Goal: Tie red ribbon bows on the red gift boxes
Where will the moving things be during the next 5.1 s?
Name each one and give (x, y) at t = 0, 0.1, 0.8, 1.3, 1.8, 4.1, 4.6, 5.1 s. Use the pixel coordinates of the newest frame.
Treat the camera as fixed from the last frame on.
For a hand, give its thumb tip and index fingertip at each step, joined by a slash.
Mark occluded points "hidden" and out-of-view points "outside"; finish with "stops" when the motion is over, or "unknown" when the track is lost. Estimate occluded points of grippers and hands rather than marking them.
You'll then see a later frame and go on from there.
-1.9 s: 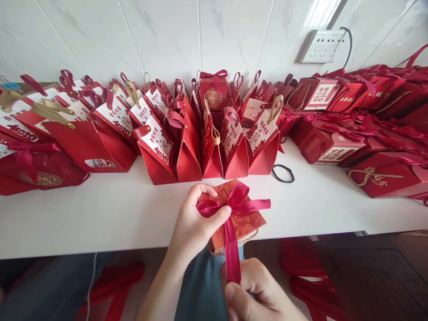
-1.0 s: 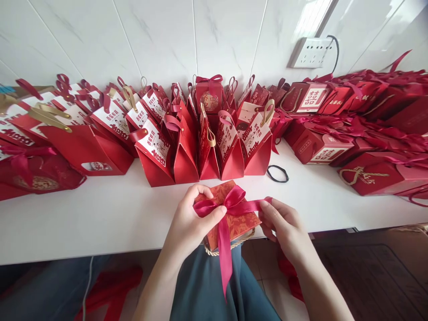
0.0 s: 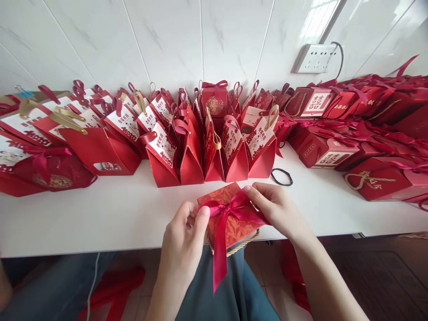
red gift box with ribbon and gold cord handle: (385, 179) (385, 179) (385, 179) (385, 179) (385, 179) (385, 179) (385, 179) (374, 183)
left hand: (205, 202)/(199, 223) (206, 203)/(199, 229) (201, 205)/(201, 227) (201, 204)/(200, 226) (229, 233)/(231, 242) unknown
right hand: (241, 184)/(258, 205) (241, 188)/(258, 209) (256, 201)/(267, 227) (273, 203)/(268, 219) (241, 246)/(258, 191) (422, 261)/outside outside (376, 177)/(392, 178)

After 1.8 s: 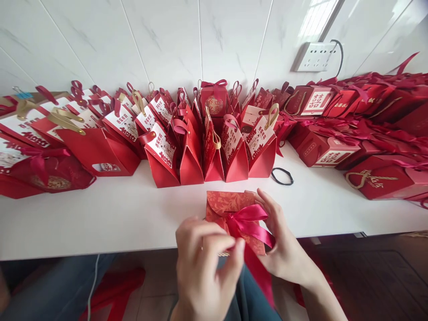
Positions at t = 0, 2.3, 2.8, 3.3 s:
red gift box with ribbon and gold cord handle: (385, 179) (385, 179) (385, 179) (375, 181)
right hand: (241, 247)/(259, 191) (424, 260)/outside outside (377, 176)/(393, 176)

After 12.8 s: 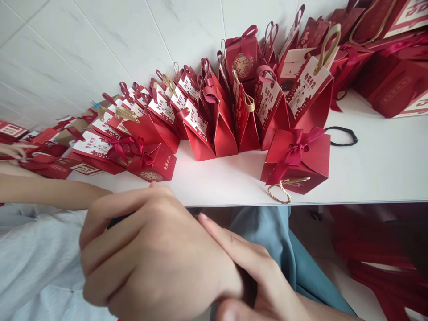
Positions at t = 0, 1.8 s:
right hand: (206, 304)/(203, 214) (237, 222)/(213, 198)

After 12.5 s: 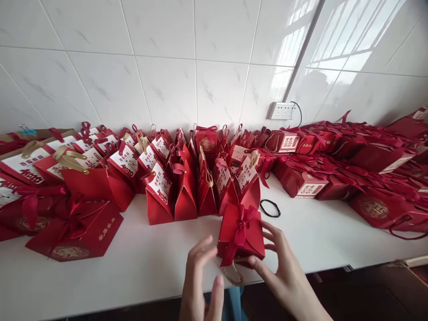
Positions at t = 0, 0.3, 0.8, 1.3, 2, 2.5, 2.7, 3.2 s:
red gift box with ribbon and gold cord handle: (241, 235) (236, 240) (225, 247) (229, 254) (224, 255) (225, 255) (226, 257) (227, 259)
left hand: (216, 281)/(222, 271) (210, 276)/(202, 245) (202, 263)/(185, 233) (185, 243)/(181, 260) (102, 251)/(99, 257) (207, 244)/(196, 261) (206, 248)/(190, 265) (202, 248)/(185, 270)
right hand: (255, 252)/(261, 223) (260, 237)/(251, 221) (251, 249)/(240, 236) (267, 234)/(260, 240) (346, 228)/(344, 235) (237, 235)/(247, 246) (235, 236)/(251, 253) (247, 237)/(260, 254)

